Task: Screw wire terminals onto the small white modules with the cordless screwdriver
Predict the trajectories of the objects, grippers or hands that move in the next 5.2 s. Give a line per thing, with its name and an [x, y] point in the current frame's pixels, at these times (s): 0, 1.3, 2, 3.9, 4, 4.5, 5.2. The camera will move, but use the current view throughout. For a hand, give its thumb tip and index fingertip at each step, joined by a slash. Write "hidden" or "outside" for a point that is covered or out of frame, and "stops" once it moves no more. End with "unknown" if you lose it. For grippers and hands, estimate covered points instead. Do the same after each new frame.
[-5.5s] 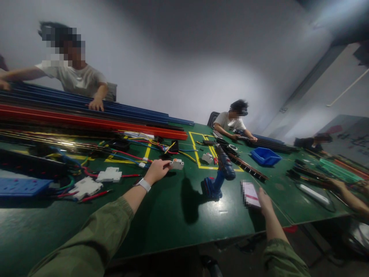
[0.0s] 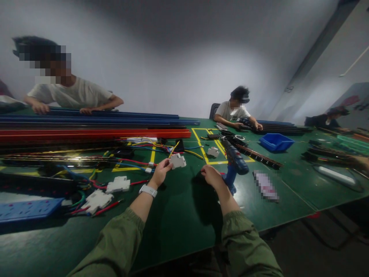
small white module: [178, 162] [182, 166] [182, 170] [182, 165] stops
blue cordless screwdriver: [232, 170] [232, 170] [232, 170] [228, 173] [226, 176] [215, 196] [213, 197]
left hand: [173, 163]/[175, 160] [178, 169]/[179, 166] [178, 172]/[180, 168] [175, 168]/[179, 165] stops

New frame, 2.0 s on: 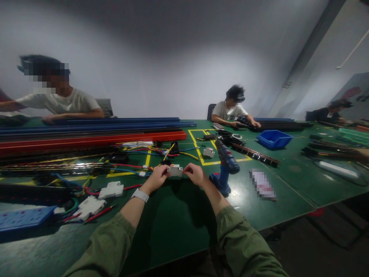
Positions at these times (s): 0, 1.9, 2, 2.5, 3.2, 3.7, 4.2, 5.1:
blue cordless screwdriver: [225, 169] [220, 173] [218, 176] [206, 197] [203, 197] stops
right hand: [186, 172]/[185, 172] [213, 166]/[213, 164] [209, 170]/[210, 169] [192, 186]/[194, 188] [189, 187]/[192, 188] [190, 187]/[194, 189] stops

